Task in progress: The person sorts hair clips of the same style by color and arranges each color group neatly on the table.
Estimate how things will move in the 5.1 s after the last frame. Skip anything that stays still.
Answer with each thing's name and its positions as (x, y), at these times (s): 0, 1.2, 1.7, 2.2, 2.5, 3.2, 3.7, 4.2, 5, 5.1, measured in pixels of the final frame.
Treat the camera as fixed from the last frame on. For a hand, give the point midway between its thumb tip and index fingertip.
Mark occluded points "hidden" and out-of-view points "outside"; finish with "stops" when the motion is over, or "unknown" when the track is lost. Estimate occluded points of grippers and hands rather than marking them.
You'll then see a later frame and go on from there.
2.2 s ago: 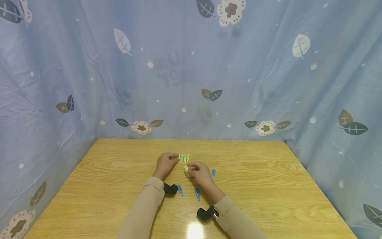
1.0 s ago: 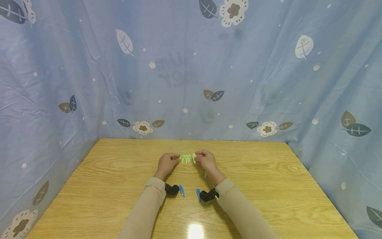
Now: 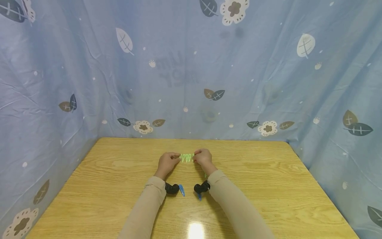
light green hair clip: (205, 176) (205, 176) (205, 176) (207, 172) (206, 172) (206, 171) (204, 170) (203, 168) (203, 164) (202, 163)
right hand: (194, 156) (199, 157) (208, 164) (210, 169) (209, 171) (207, 173) (206, 172) (204, 168) (204, 162) (204, 161)

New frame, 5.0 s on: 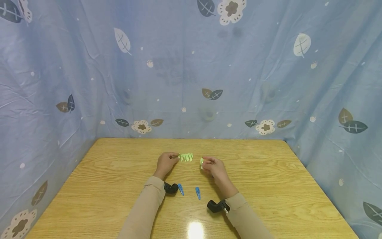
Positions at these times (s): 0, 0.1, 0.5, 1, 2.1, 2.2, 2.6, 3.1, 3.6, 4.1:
light green hair clip: (202, 163) (201, 162) (197, 157) stops
left hand: (181, 157) (181, 157) (181, 157) (181, 157) (180, 157) (180, 157) (179, 156) (175, 162) (178, 184) (182, 187)
right hand: (203, 162) (202, 160) (198, 156) (195, 156) (196, 157) (196, 156) (200, 155) (216, 163) (219, 171) (218, 172)

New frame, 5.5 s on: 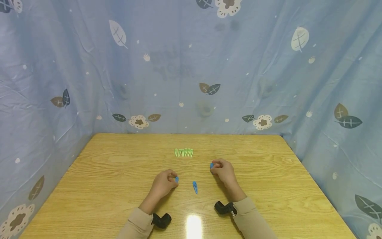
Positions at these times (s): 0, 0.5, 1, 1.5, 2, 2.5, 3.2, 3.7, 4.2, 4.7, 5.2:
blue hair clip: (177, 180) (176, 178) (175, 173) (173, 165) (177, 159) stops
left hand: (178, 182) (177, 179) (176, 172) (174, 164) (177, 159) stops

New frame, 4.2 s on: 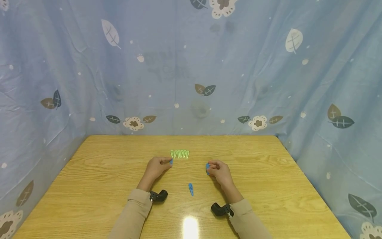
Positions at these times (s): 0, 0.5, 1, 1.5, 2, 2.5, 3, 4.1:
blue hair clip: (208, 168) (208, 168) (206, 167) (198, 167) (189, 164) (179, 163) (175, 163) (174, 162)
right hand: (208, 167) (209, 166) (207, 165) (200, 166) (190, 163) (180, 162) (176, 163) (176, 164)

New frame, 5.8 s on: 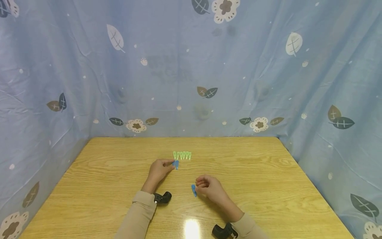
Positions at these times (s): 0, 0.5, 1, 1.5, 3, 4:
blue hair clip: (194, 190) (194, 188) (194, 188) (195, 186) (194, 180) (181, 166)
right hand: (196, 187) (195, 190) (194, 190) (194, 189) (194, 179) (183, 164)

